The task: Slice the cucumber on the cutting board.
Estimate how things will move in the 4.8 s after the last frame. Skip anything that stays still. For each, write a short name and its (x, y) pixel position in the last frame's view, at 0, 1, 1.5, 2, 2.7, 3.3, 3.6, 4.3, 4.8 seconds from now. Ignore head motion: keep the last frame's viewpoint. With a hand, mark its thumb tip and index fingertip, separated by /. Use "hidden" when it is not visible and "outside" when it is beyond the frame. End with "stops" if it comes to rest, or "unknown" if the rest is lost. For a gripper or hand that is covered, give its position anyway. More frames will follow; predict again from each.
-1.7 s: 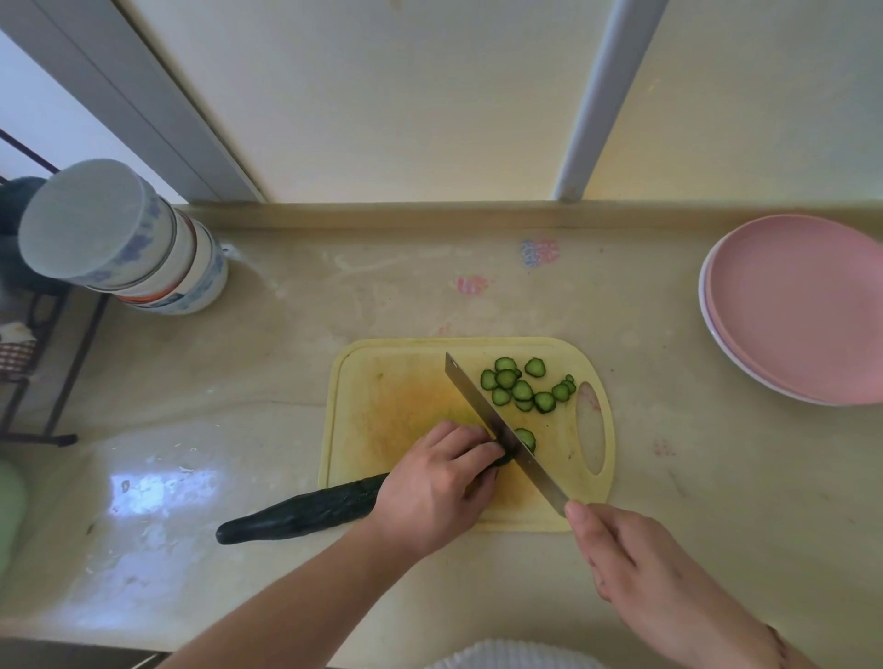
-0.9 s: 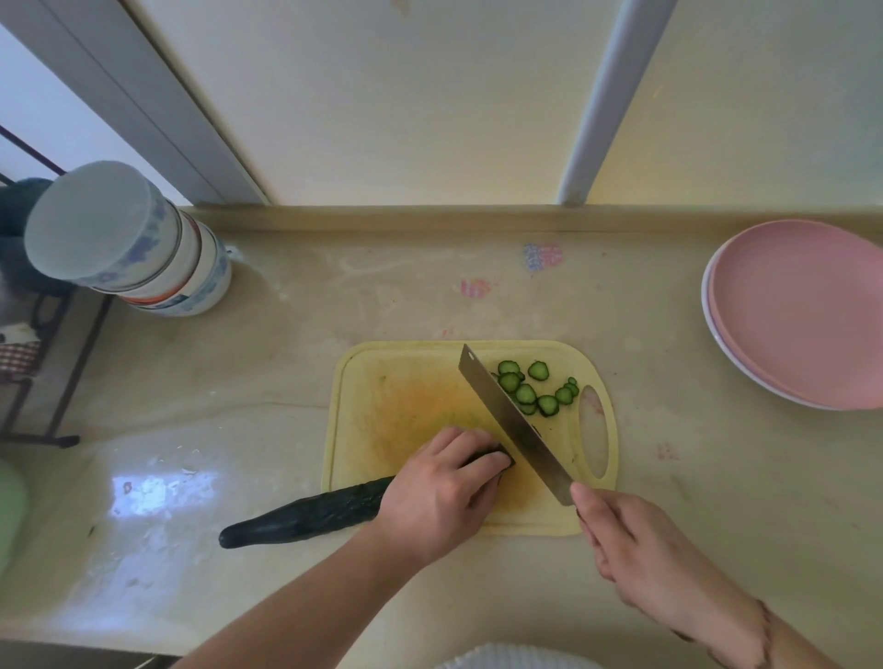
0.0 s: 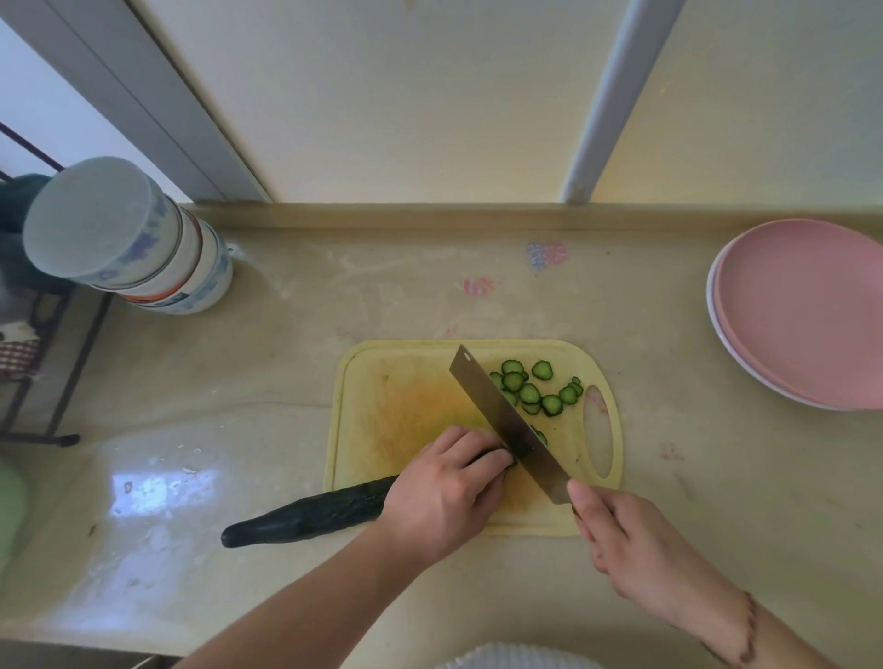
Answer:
kitchen cleaver: (517, 433) (507, 435) (514, 443) (510, 443) (510, 435) (514, 439) (513, 441) (510, 441) (511, 450)
left hand: (500, 465)/(508, 456) (498, 464)/(504, 455) (500, 464)/(503, 455) (500, 464)/(503, 455) (491, 474)/(499, 481) (397, 366)/(416, 360) (383, 316)/(389, 319) (350, 305)/(357, 300) (471, 492)/(474, 493)
right hand: (571, 486)/(599, 540) (562, 488)/(595, 541) (574, 503)/(610, 554) (567, 503)/(605, 553) (560, 485)/(590, 538) (561, 486)/(591, 541) (560, 487)/(589, 541) (558, 491)/(587, 543) (560, 510)/(584, 557)

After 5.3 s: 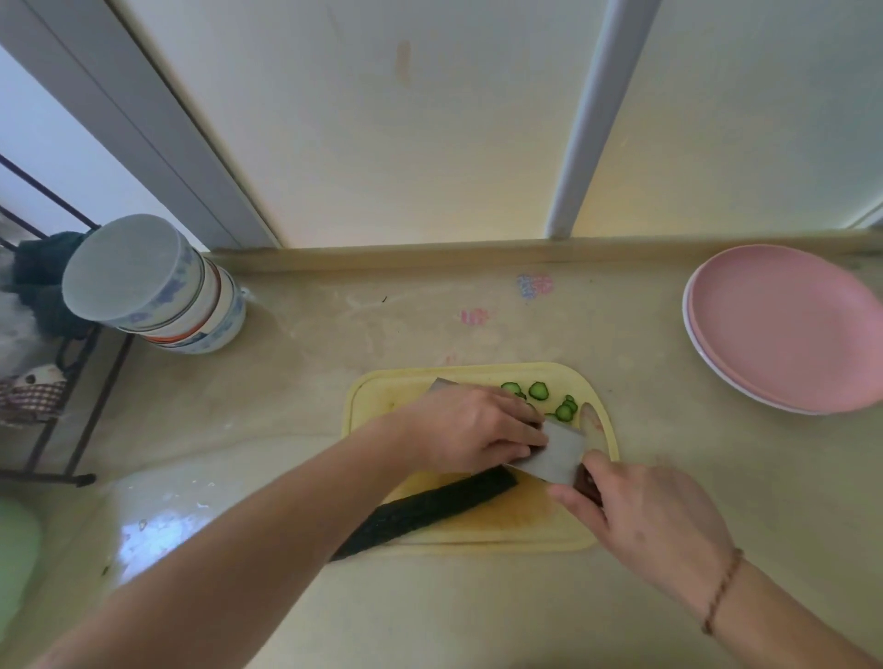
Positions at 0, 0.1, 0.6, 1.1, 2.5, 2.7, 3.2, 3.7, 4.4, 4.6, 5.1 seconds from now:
kitchen cleaver: (541, 450) (545, 450) (584, 480) (637, 487) (523, 478) (523, 478) (509, 462) (510, 466) (502, 457) (503, 459) (492, 458)
long dark green cucumber: (382, 523) (382, 523) (382, 523) (382, 523) (371, 521) (370, 519) stops
left hand: (521, 444)/(541, 429) (521, 439)/(539, 426) (540, 427)/(554, 419) (485, 408)/(484, 404) (494, 495)/(505, 475) (495, 496)/(506, 474) (497, 495)/(503, 473) stops
right hand: (558, 493)/(594, 487) (566, 497)/(597, 488) (630, 542)/(689, 561) (727, 564)/(733, 595) (586, 537)/(616, 590) (588, 541)/(619, 580) (560, 517)/(593, 565) (564, 525)/(602, 573) (551, 507)/(585, 557) (559, 519)/(595, 567) (540, 508)/(573, 558)

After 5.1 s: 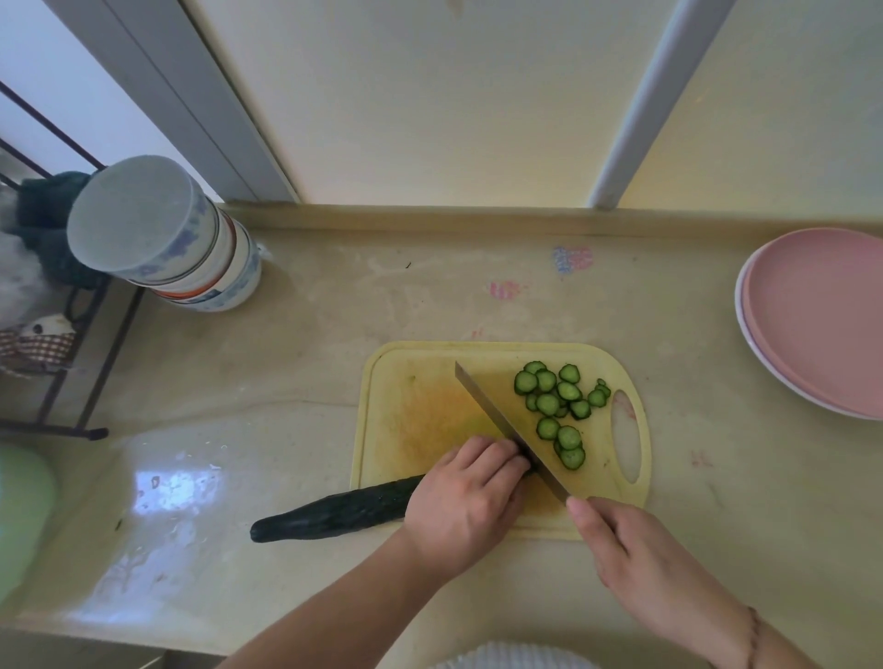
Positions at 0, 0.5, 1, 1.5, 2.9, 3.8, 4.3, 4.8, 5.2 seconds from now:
left hand: (521, 474)/(523, 460) (520, 472)/(522, 463) (522, 473)/(520, 464) (519, 472)/(520, 464) (514, 473)/(515, 469) (513, 472)/(512, 475) (511, 474)/(509, 475) (511, 477)/(513, 473) (491, 482)/(520, 455)
right hand: (573, 502)/(602, 554) (592, 499)/(630, 551) (567, 505)/(599, 555) (578, 498)/(611, 547) (574, 505)/(608, 556) (573, 488)/(595, 542) (572, 509)/(599, 560) (574, 477)/(602, 533) (574, 485)/(603, 538)

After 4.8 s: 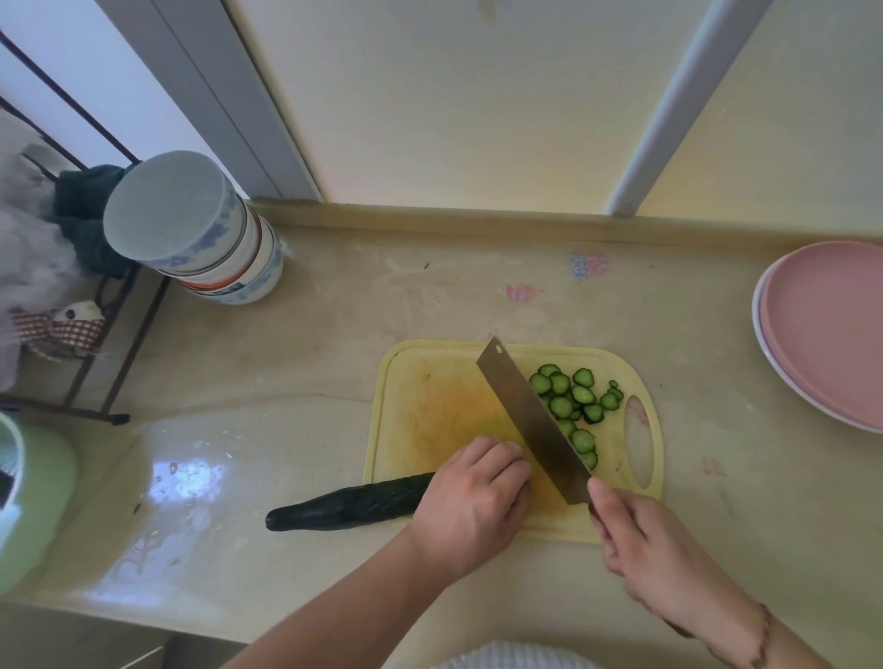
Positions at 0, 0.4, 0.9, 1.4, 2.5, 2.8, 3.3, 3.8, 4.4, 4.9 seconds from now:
kitchen cleaver: (541, 430) (542, 431) (551, 445) (544, 442) (535, 439) (540, 432) (538, 442) (527, 436) (542, 427) (538, 407)
long dark green cucumber: (399, 497) (409, 487) (413, 499) (412, 494) (410, 493) (410, 493) (409, 493) (407, 493) (409, 493) (477, 483)
left hand: (523, 477)/(525, 473) (502, 482)/(533, 456) (520, 490)/(545, 476) (532, 484)/(543, 468) (532, 480)/(537, 468) (532, 477)/(536, 467) (532, 474)/(531, 467) (532, 475)/(533, 467) (529, 481)/(534, 479) (625, 467)/(637, 435)
right hand: (588, 478)/(614, 535) (588, 486)/(615, 540) (610, 512)/(641, 562) (601, 502)/(634, 555) (587, 493)/(618, 546) (592, 478)/(624, 533) (598, 505)/(629, 555) (574, 489)/(602, 541) (610, 484)/(620, 538) (614, 506)/(656, 516)

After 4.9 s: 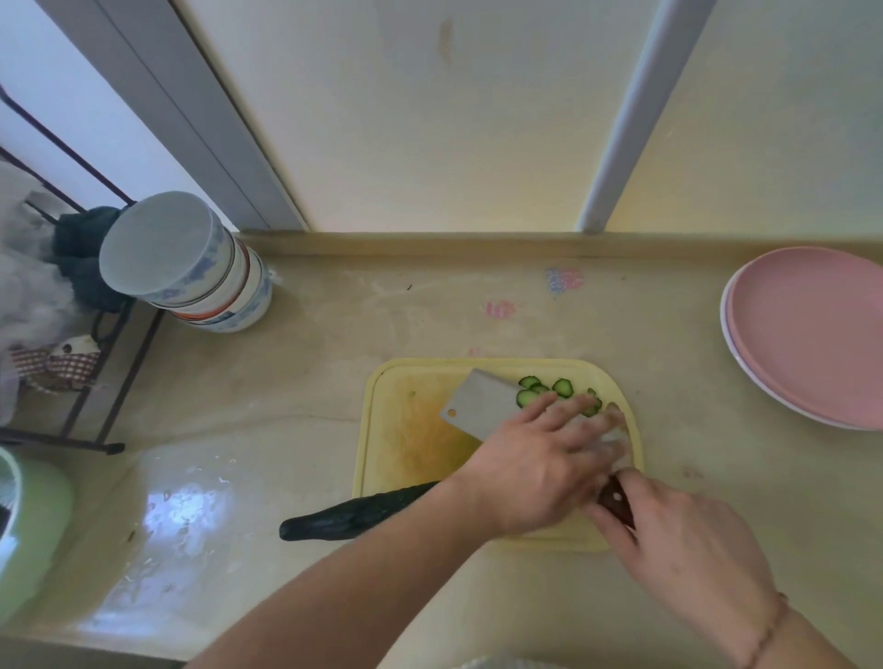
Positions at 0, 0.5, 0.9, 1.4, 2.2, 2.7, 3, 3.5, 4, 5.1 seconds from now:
kitchen cleaver: (517, 418) (611, 474) (590, 467) (563, 459) (524, 459) (517, 474) (505, 464) (506, 461) (502, 465) (497, 461)
left hand: (600, 472)/(612, 441) (569, 424)/(577, 407) (555, 423)/(564, 411) (508, 515)/(507, 496) (500, 497)/(508, 483) stops
right hand: (593, 511)/(634, 519) (651, 522)/(680, 541) unknown

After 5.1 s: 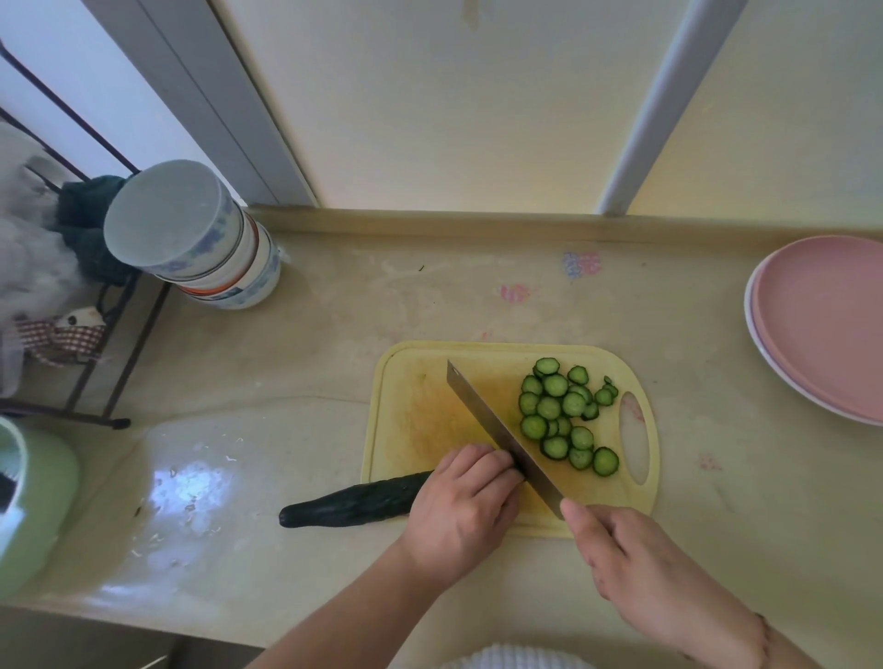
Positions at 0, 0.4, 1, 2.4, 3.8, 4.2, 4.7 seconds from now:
kitchen cleaver: (512, 447) (511, 442) (509, 446) (507, 440) (503, 440) (497, 443) (498, 435)
right hand: (565, 502)/(603, 555) (562, 493)/(598, 544) (559, 498)/(599, 548) (559, 486)/(595, 537) (556, 492)/(598, 540) (556, 502)/(595, 551) (547, 484)/(585, 535)

